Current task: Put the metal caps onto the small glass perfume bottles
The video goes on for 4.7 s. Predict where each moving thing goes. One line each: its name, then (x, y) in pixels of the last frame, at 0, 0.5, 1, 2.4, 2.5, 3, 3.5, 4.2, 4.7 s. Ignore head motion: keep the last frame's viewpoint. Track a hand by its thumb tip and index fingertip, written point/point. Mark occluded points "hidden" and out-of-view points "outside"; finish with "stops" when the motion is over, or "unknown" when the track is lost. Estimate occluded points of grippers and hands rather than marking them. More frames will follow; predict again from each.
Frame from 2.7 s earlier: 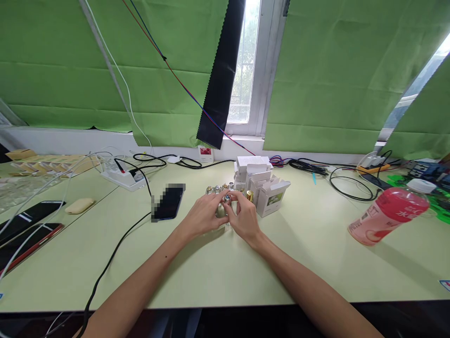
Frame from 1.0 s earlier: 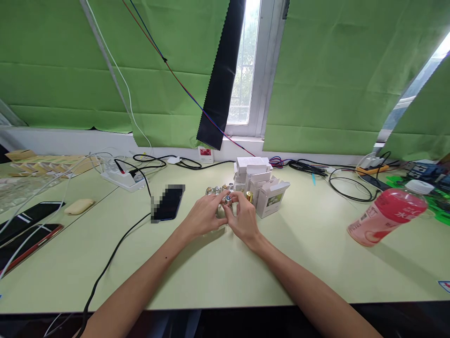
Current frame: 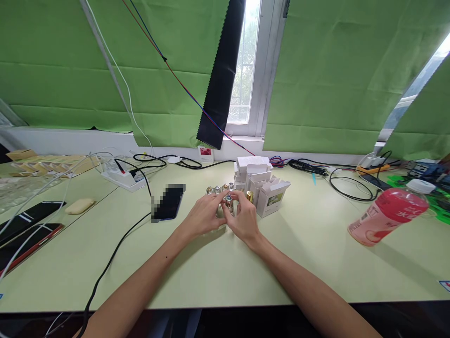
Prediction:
small glass perfume bottle: (228, 213) (229, 213) (229, 213) (228, 214) (228, 213) (229, 214) (229, 213) (235, 210) (236, 210)
right hand: (226, 205)/(228, 195) (227, 204)/(226, 196) (225, 204)/(227, 197) (226, 203)/(228, 195) (229, 203)/(227, 195) (228, 202)/(227, 198) (227, 201)/(228, 199) (234, 202)/(231, 195) (236, 202)/(234, 195)

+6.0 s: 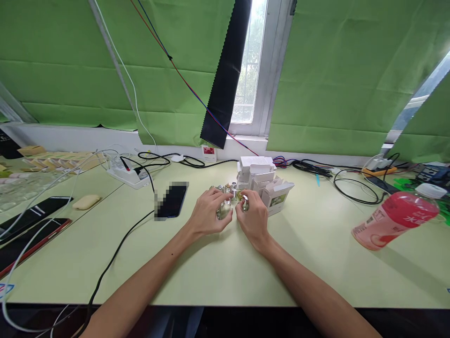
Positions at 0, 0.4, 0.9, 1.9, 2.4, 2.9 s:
small glass perfume bottle: (221, 210) (216, 215) (209, 218) (214, 221) stops
left hand: (231, 210)/(235, 198) (214, 190)/(224, 193) (197, 179)/(214, 192) (209, 188)/(223, 196) (212, 191)/(225, 196) (205, 189)/(221, 193)
right hand: (244, 202)/(239, 194) (242, 201)/(238, 193) (218, 216)/(217, 197) (219, 216)/(217, 199) stops

